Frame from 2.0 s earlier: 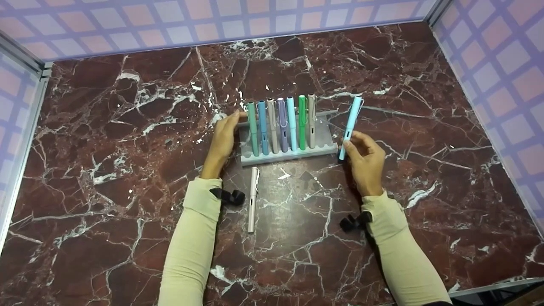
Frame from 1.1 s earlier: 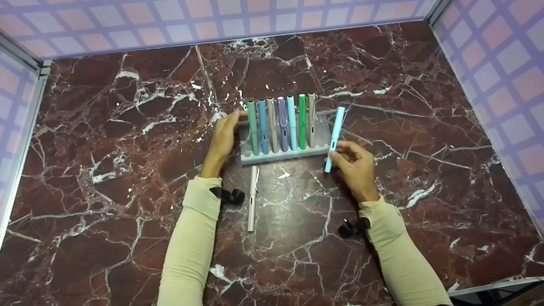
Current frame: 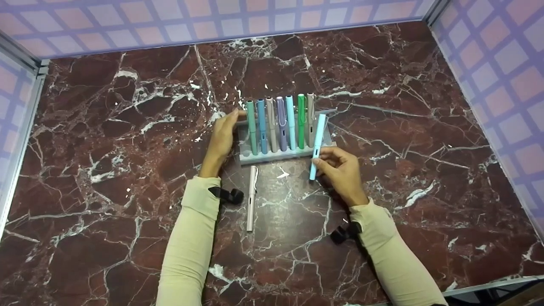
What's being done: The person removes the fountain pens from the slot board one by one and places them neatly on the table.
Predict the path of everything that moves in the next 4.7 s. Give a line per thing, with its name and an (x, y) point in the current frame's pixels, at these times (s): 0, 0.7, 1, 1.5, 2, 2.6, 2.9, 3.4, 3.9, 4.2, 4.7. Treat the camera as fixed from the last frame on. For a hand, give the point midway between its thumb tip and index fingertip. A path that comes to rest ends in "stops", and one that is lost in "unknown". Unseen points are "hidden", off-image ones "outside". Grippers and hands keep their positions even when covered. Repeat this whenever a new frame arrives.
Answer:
light blue fountain pen: (317, 147) (302, 153) (299, 155) (291, 158) (283, 161) (283, 160) (279, 161) (266, 163) (263, 166) (262, 171) (260, 187)
right hand: (311, 154) (297, 160) (294, 162) (286, 165) (279, 167) (278, 166) (275, 167) (263, 170) (259, 173) (259, 178) (257, 194)

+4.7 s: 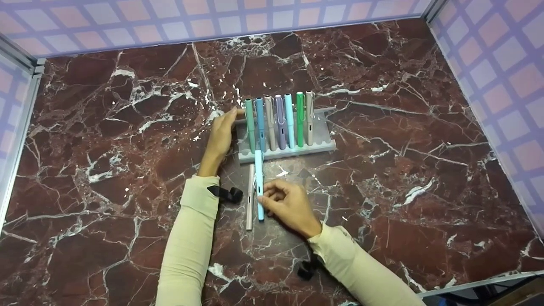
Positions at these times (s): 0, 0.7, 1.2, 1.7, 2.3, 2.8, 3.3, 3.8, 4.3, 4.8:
light blue fountain pen: (259, 185) (263, 195) stops
right hand: (256, 192) (258, 203) (258, 204) (257, 203) (259, 200) (261, 195) (263, 184) (260, 181) (287, 156) (313, 130)

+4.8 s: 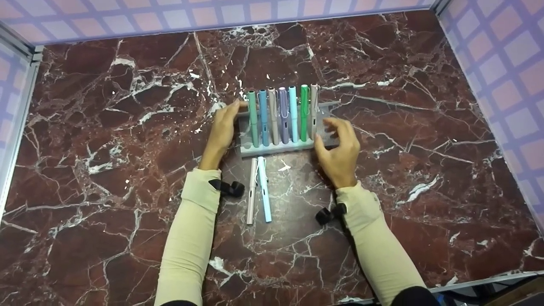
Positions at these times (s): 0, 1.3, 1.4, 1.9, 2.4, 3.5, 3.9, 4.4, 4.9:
beige fountain pen: (314, 111) (314, 112) (314, 112) (315, 111) (332, 113) (370, 116) (359, 137) (355, 140) (334, 146)
right hand: (317, 124) (310, 122) (310, 122) (311, 122) (323, 120) (358, 123) (349, 143) (346, 148) (326, 153)

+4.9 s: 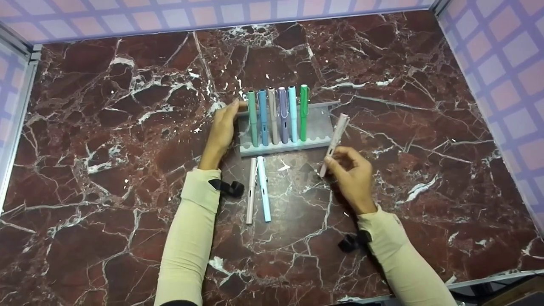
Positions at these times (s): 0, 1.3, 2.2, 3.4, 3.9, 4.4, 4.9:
beige fountain pen: (333, 145) (279, 158) (278, 184) (271, 187) stops
right hand: (325, 153) (275, 165) (275, 190) (273, 192) (276, 182) (291, 152) (302, 127)

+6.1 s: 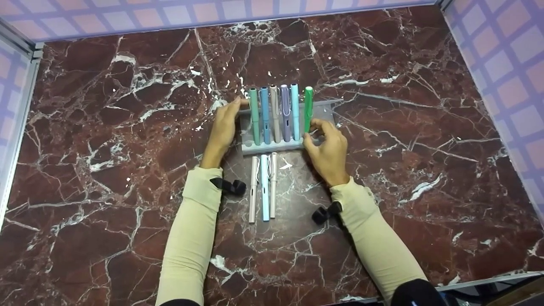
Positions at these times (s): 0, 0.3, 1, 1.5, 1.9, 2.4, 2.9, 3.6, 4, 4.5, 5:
bright green fountain pen: (308, 112) (319, 119) (334, 115) (361, 113) (360, 113) (362, 125) (363, 133) (310, 141) (295, 144) (293, 159) (290, 186)
right hand: (305, 125) (311, 125) (325, 118) (350, 117) (350, 118) (352, 131) (353, 140) (301, 150) (289, 153) (287, 170) (286, 196)

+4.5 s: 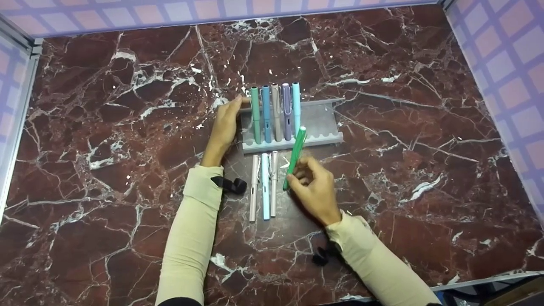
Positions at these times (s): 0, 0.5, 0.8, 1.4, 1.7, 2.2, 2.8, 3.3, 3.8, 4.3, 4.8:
bright green fountain pen: (294, 158) (291, 184) (289, 184) (285, 183) stops
right hand: (287, 169) (286, 195) (285, 194) (282, 192) (280, 191) (283, 188) (286, 179) (293, 168) (304, 132) (296, 121) (295, 125)

